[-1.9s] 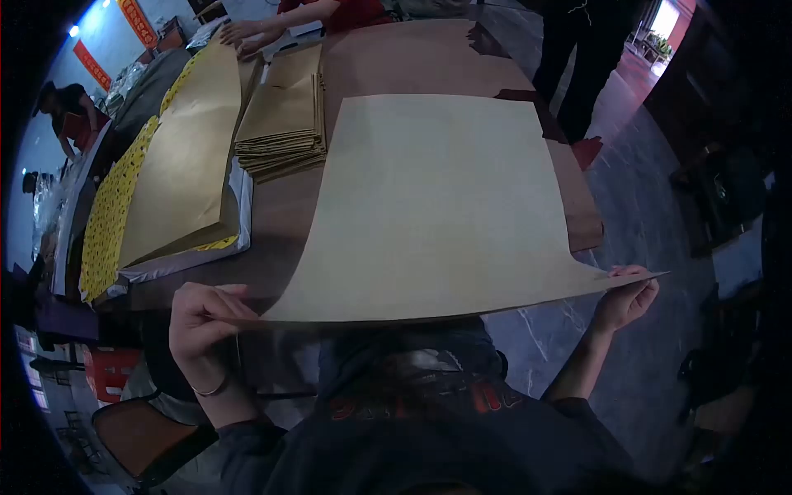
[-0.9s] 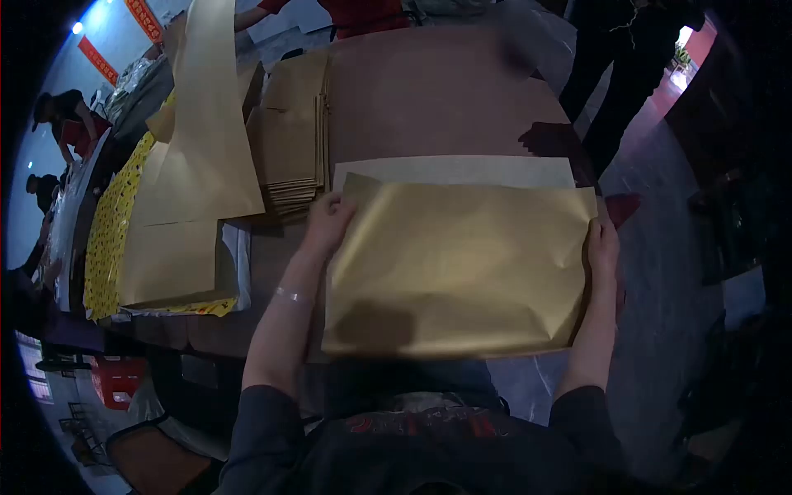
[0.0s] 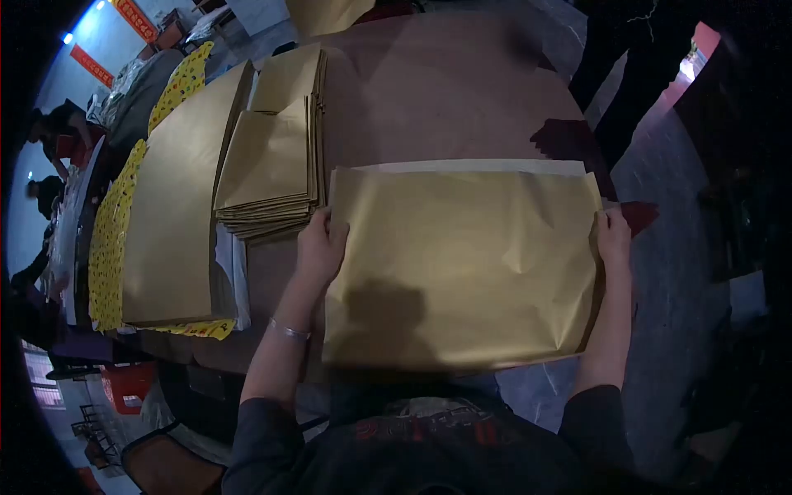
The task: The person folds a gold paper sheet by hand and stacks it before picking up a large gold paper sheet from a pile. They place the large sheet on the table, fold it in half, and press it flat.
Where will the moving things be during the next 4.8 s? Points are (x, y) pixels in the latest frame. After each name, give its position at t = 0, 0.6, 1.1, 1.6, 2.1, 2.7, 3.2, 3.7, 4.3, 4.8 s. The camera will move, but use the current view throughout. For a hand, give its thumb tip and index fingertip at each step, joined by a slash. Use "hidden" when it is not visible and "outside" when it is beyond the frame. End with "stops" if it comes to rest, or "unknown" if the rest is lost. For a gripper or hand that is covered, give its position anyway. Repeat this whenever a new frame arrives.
right hand: (602, 208)/(606, 210) (603, 210)/(605, 207) (599, 201)/(600, 200) stops

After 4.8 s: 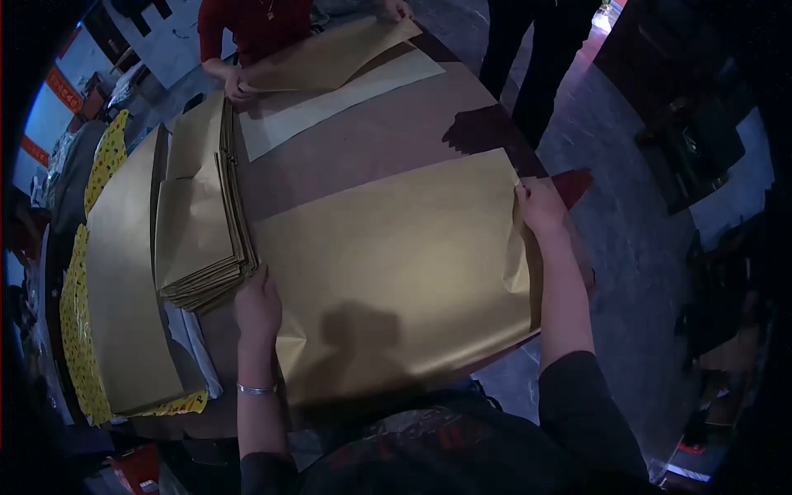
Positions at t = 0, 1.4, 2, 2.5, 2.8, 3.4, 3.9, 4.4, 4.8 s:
large gold paper sheet: (396, 275) (398, 277) (391, 284) (418, 284) (409, 289) (401, 289) (410, 273) (452, 261) (450, 266)
left hand: (270, 280)/(264, 266) (267, 281)/(263, 269) (343, 290)/(340, 263) (423, 372)/(439, 341) (380, 386)/(386, 353) (335, 335)/(334, 298) (484, 349)/(502, 317) (543, 327)/(558, 300) (554, 340)/(568, 314)
right hand: (518, 186)/(525, 183) (361, 236)/(358, 210) (355, 237)/(351, 208) stops

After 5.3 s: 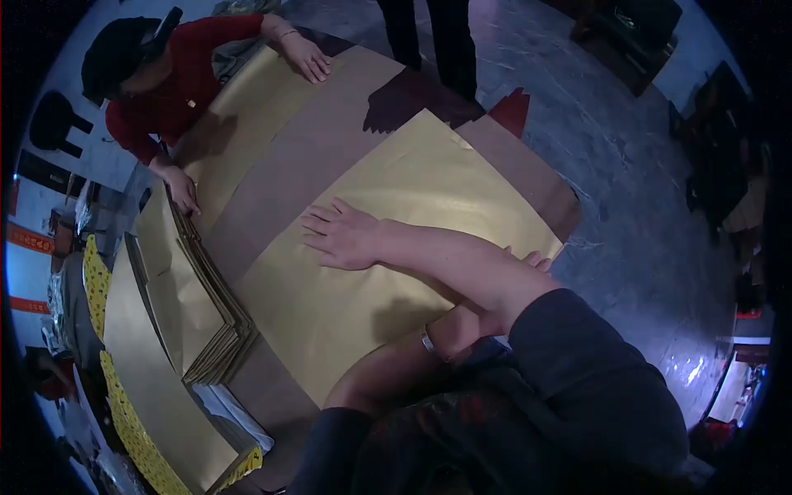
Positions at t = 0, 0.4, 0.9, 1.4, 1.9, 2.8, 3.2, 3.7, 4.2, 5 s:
large gold paper sheet: (398, 254) (382, 264) (375, 272) (373, 284) (371, 295) (378, 289) (376, 276) stops
left hand: (533, 309)/(546, 273) (510, 318)/(526, 294) (500, 343)/(509, 306) (447, 352)/(452, 316) (423, 395)/(422, 363) (354, 389)/(335, 367) (316, 235)/(299, 220) (300, 276)/(271, 262) (305, 275)/(279, 256) (305, 274)/(276, 256)
right hand: (320, 261)/(307, 236) (319, 261)/(306, 235) (320, 261)/(307, 234) (321, 261)/(306, 234) (321, 259)/(306, 232) (319, 260)/(307, 233) (321, 259)/(303, 233) (320, 261)/(306, 234) (347, 321)/(318, 296) (353, 401)/(321, 389)

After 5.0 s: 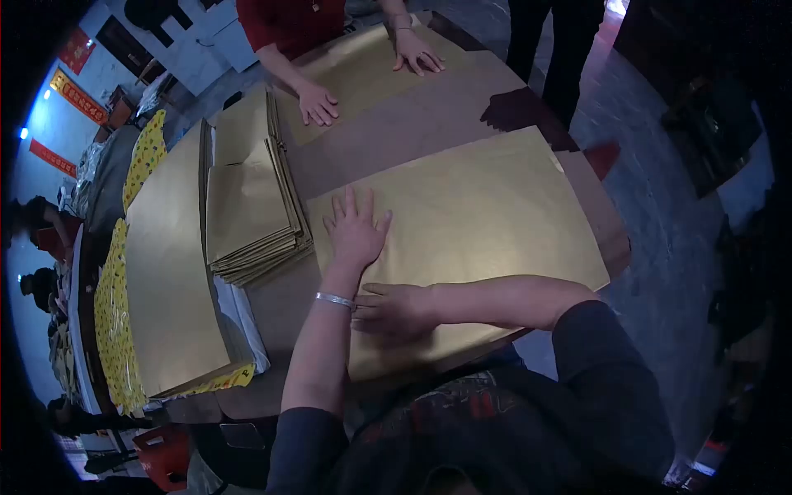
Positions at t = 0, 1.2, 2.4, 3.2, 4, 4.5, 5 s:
large gold paper sheet: (455, 245) (468, 253) (449, 252) (449, 261) (458, 260) stops
left hand: (387, 216)/(365, 190) (381, 213)/(364, 189) (431, 227)/(411, 195) (381, 361)/(367, 329) (381, 364)/(375, 338) (371, 389)/(376, 372) (380, 381)/(382, 368)
right hand: (382, 348)/(354, 327) (535, 269)/(540, 236) (458, 188)/(465, 161) (383, 318)/(382, 276) (587, 257)/(602, 232) (410, 378)/(401, 347) (424, 369)/(415, 355)

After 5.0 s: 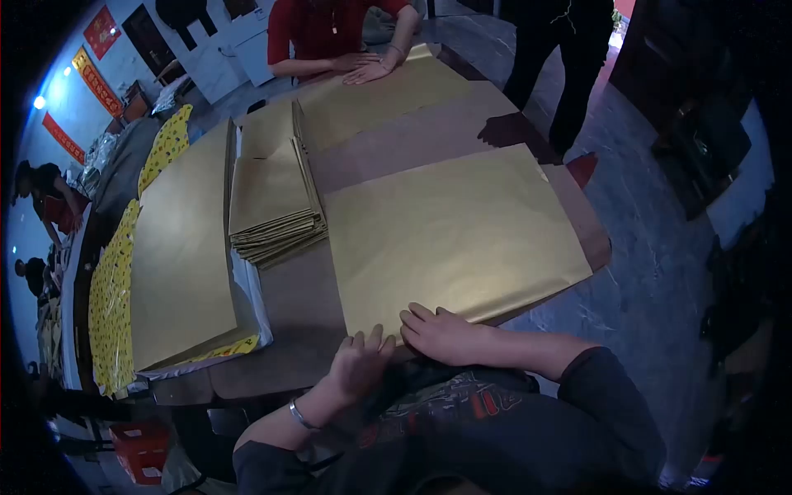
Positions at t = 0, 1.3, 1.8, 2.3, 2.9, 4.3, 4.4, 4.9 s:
large gold paper sheet: (453, 241) (533, 148) (447, 128) (455, 272) (455, 269) (452, 229) (446, 232) (437, 241)
left hand: (381, 353)/(384, 339) (407, 139)/(411, 131) (305, 157)/(306, 142) (379, 338)/(381, 331) (382, 334)/(386, 327) (375, 300)/(361, 273) (375, 291)/(359, 265) (353, 261)/(340, 245)
right hand: (422, 341)/(415, 326) (615, 96)/(607, 89) (606, 116)/(603, 97) (562, 300)/(557, 295) (546, 300)/(538, 287) (554, 235)/(551, 236) (550, 234)/(547, 235) (529, 229)/(533, 231)

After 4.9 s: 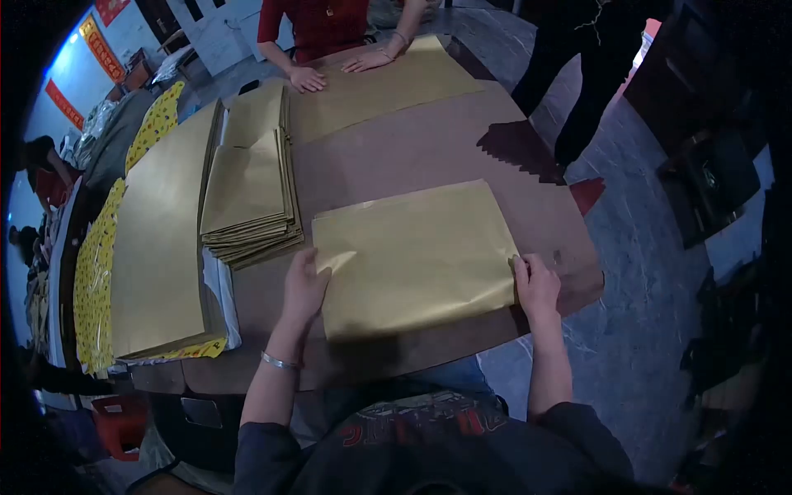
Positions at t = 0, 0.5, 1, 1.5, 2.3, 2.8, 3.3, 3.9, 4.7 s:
large gold paper sheet: (416, 260) (417, 256) (413, 256) (410, 253) (420, 251) (424, 256) (403, 266) (399, 270) (390, 265)
left hand: (326, 271)/(314, 252) (327, 265)/(321, 250) (322, 259)/(320, 246) (322, 262)/(319, 248) (399, 218)/(390, 200) (398, 222)/(391, 203) (402, 250)/(395, 227) (314, 290)/(302, 276) (320, 317)/(312, 301)
right hand: (519, 258)/(522, 259) (516, 260)/(519, 258) (513, 266)/(514, 262) (509, 268)/(511, 267) (506, 269)/(511, 266) (506, 263)/(514, 258) (437, 216)/(435, 193) (446, 208)/(447, 186) (452, 204)/(455, 184)

